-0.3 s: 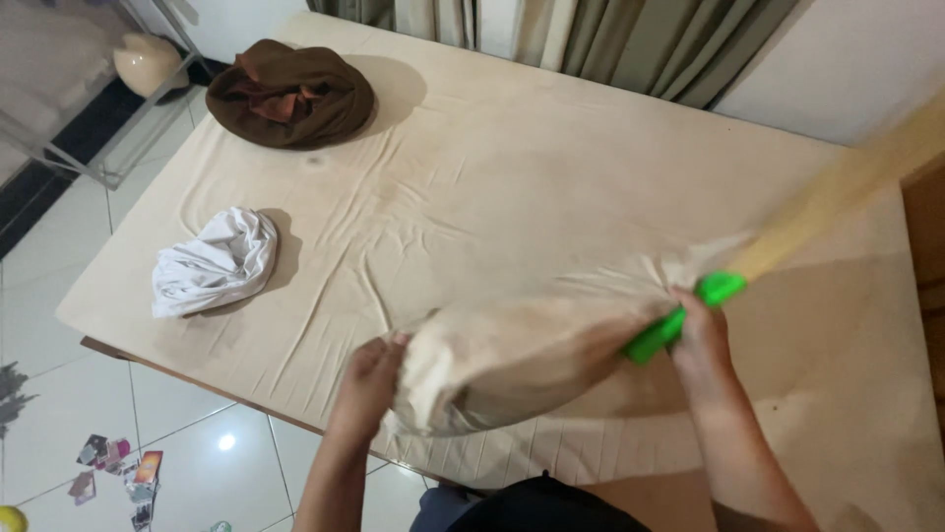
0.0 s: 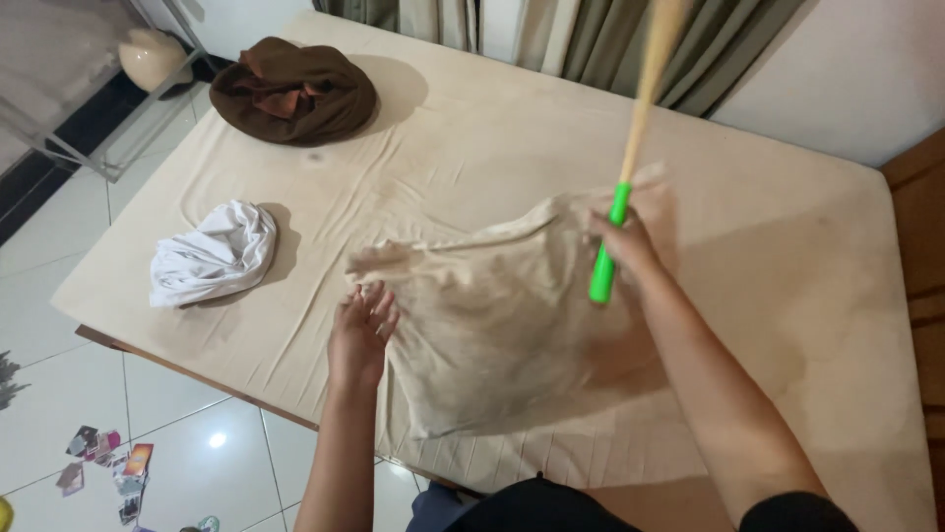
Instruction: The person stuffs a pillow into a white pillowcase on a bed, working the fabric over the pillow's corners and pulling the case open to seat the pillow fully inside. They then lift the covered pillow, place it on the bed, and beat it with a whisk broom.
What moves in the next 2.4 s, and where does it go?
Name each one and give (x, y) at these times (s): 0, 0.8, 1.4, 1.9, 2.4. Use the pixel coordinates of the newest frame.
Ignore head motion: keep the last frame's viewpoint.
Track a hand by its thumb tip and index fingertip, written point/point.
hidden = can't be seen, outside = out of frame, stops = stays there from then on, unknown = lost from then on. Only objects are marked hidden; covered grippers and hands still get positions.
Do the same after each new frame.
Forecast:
whisk broom with green handle: (635, 140) (611, 347) (568, 312) (484, 331) (652, 323)
left hand: (360, 300)/(366, 289) (415, 305)/(417, 291) (390, 306)/(390, 293) (394, 307)/(391, 292) (445, 311)/(444, 297)
right hand: (593, 223)/(602, 220) (629, 423)/(642, 412) (589, 401)/(593, 386) (542, 414)/(544, 395) (626, 402)/(629, 407)

